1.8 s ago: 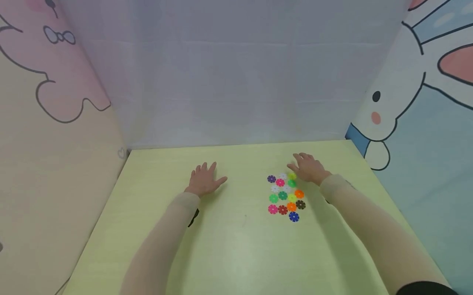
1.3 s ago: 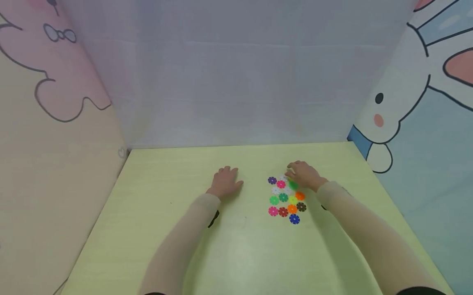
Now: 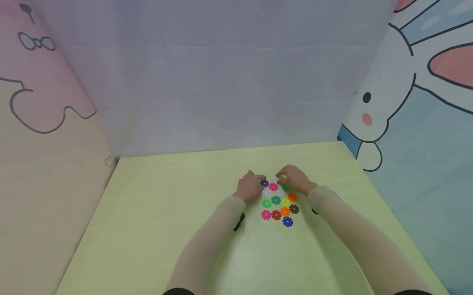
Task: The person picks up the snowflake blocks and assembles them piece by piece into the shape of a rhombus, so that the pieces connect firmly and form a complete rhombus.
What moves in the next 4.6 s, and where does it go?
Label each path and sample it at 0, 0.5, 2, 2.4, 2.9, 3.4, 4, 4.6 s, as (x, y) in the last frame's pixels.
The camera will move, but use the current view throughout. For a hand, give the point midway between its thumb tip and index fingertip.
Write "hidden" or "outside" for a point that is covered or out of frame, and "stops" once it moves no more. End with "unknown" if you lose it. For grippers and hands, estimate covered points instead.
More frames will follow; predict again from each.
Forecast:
purple snowflake block: (265, 183) (264, 184) (251, 183) (246, 183) (238, 182) stops
white snowflake block: (276, 179) (276, 179) (277, 178) (276, 179) (275, 178) (269, 178) (261, 179) (250, 182)
left hand: (263, 182) (263, 184) (249, 182) (243, 182) (236, 183) stops
right hand: (276, 179) (275, 180) (276, 176) (275, 176) (274, 176) (268, 176) (260, 177) (250, 180)

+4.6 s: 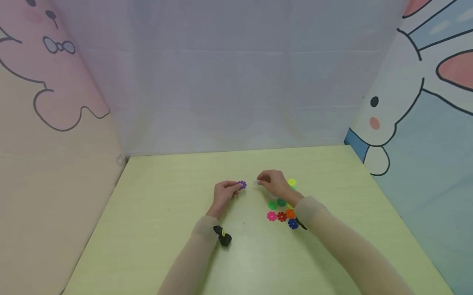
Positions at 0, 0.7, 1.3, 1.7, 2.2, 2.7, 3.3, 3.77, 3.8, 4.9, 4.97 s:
white snowflake block: (256, 183) (252, 184) (251, 184) (249, 185) (247, 185) (246, 186) stops
right hand: (256, 181) (251, 182) (249, 183) (248, 183) (247, 184) stops

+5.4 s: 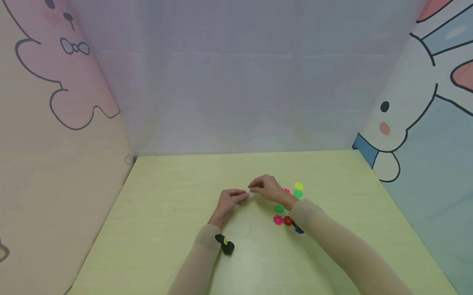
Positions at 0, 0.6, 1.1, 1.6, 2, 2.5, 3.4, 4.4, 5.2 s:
yellow snowflake block: (299, 186) (299, 186) (299, 186) (299, 186) (299, 186) (299, 186) (291, 182) (265, 185) (255, 188)
right hand: (248, 189) (250, 187) (260, 182) (280, 180) (295, 183) (297, 186) (290, 180) (264, 184) (254, 187)

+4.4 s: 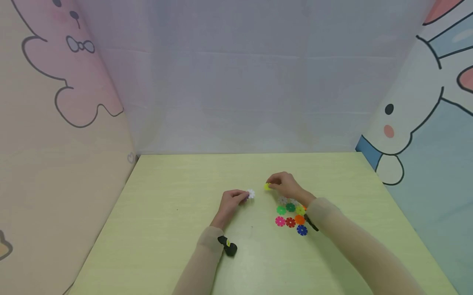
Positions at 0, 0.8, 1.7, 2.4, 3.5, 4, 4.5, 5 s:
yellow snowflake block: (268, 186) (258, 189) (255, 191) (253, 190) (253, 190) (253, 192) stops
right hand: (266, 185) (256, 188) (254, 190) (252, 191) stops

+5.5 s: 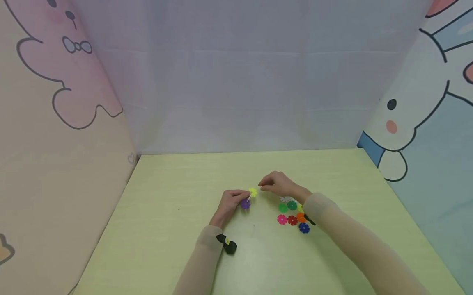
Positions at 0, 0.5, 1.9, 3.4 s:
right hand: (259, 187) (271, 185) (288, 191) (288, 190)

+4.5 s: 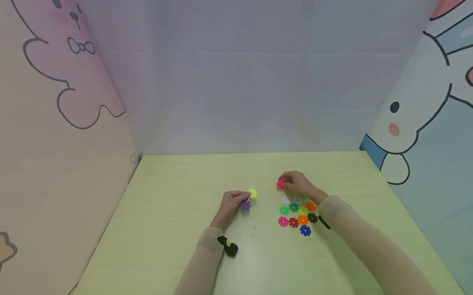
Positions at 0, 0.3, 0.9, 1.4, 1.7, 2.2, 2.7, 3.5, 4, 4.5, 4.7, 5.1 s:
pink snowflake block: (281, 185) (274, 186) (264, 188) (260, 189) (259, 189) (258, 189) (256, 191) stops
right hand: (279, 183) (272, 184) (262, 186) (259, 188) (258, 188) (257, 189) (255, 190) stops

